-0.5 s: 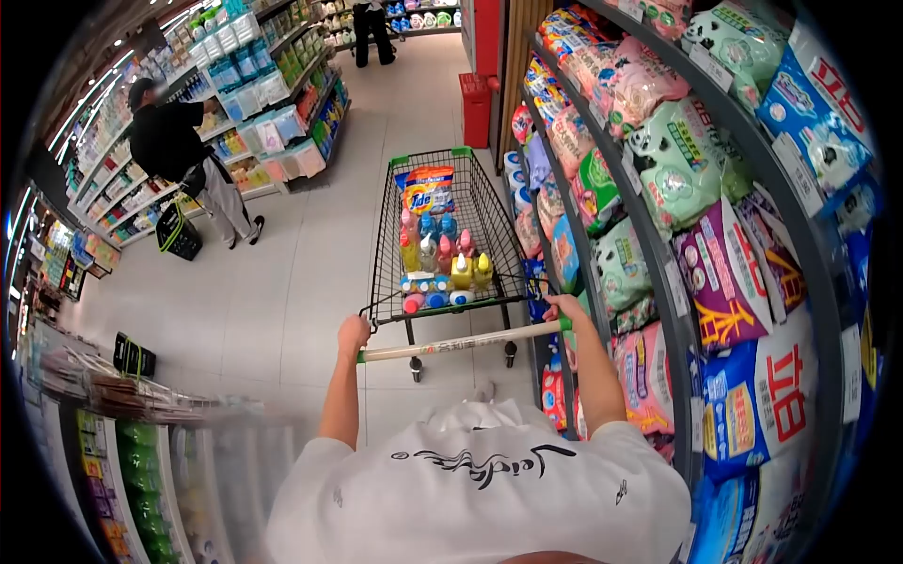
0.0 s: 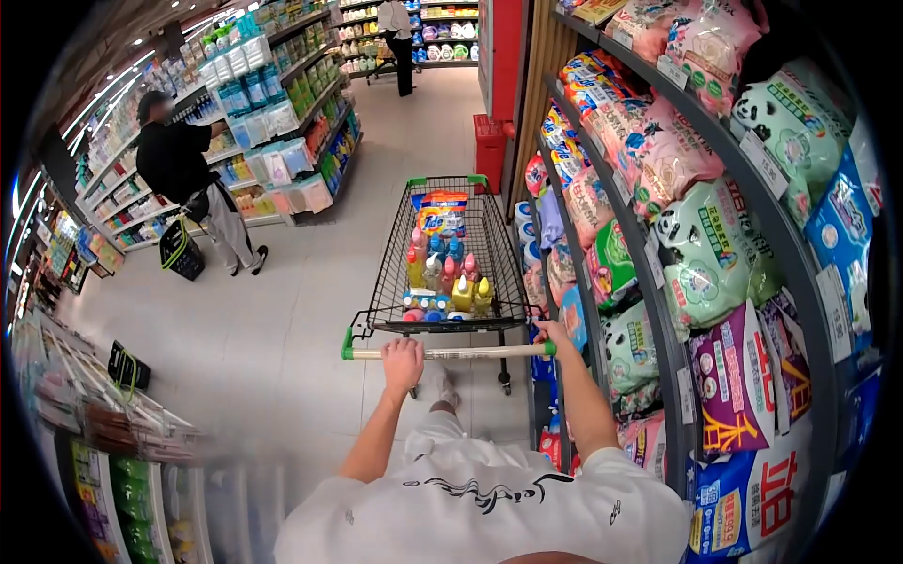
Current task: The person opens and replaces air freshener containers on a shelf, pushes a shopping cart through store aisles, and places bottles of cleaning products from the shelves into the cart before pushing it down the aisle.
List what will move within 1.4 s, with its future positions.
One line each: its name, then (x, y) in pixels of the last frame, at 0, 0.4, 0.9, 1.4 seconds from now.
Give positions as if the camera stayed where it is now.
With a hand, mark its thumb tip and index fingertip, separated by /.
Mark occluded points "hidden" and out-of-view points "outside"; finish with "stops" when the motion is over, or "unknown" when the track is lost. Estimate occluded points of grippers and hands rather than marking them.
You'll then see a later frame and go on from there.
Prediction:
black wire shopping cart with green corners: (443, 265) (423, 234) (401, 207) (411, 183)
left hand: (416, 345)/(412, 345) (370, 291)/(371, 292) (354, 248)/(334, 235) (375, 230)/(353, 216)
right hand: (535, 320)/(545, 333) (487, 309)/(491, 323) (417, 283)/(412, 294) (483, 215)/(485, 219)

